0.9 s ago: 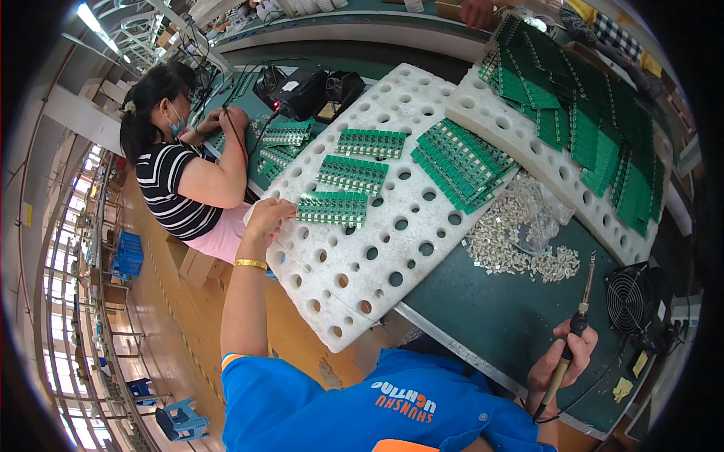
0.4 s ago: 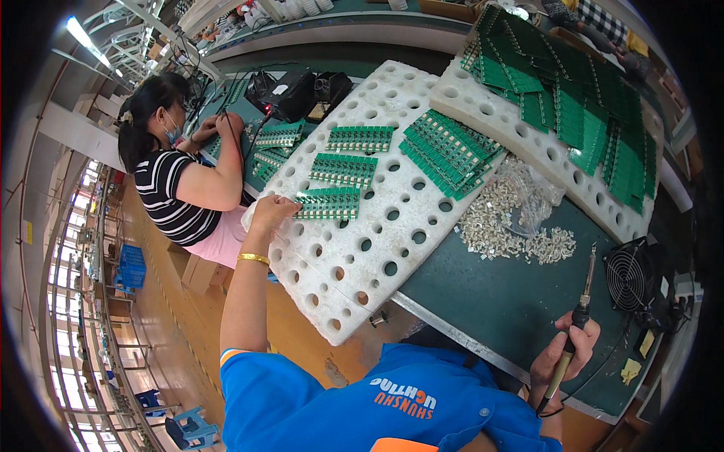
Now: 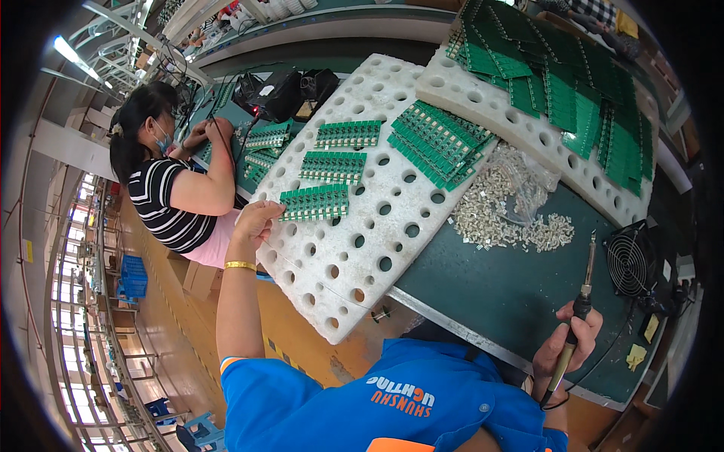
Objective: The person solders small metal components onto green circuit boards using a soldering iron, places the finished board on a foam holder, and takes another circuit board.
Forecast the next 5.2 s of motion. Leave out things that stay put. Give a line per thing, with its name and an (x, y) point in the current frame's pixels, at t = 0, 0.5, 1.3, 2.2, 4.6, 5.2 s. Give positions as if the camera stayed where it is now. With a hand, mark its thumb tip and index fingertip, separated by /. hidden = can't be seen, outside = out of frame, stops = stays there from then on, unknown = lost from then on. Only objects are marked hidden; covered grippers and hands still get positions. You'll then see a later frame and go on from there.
soldering iron: (581, 307) (576, 300) (608, 323) (548, 345) (503, 341) (478, 328)
green circuit board: (315, 202) (351, 207) (559, 296) (556, 311) (563, 311) (563, 311)
green circuit board: (333, 167) (333, 167) (333, 167) (319, 157) (522, 298) (509, 293)
left hand: (283, 207)/(278, 209) (309, 210)/(309, 207) (509, 276)/(509, 263) (291, 160)/(279, 165) (303, 135)/(290, 143) (310, 127)/(299, 132)
right hand: (562, 328)/(578, 317) (551, 320)/(562, 314) (589, 324)/(607, 317) (544, 357)/(541, 354) (502, 351)/(495, 355) (479, 348)/(479, 343)

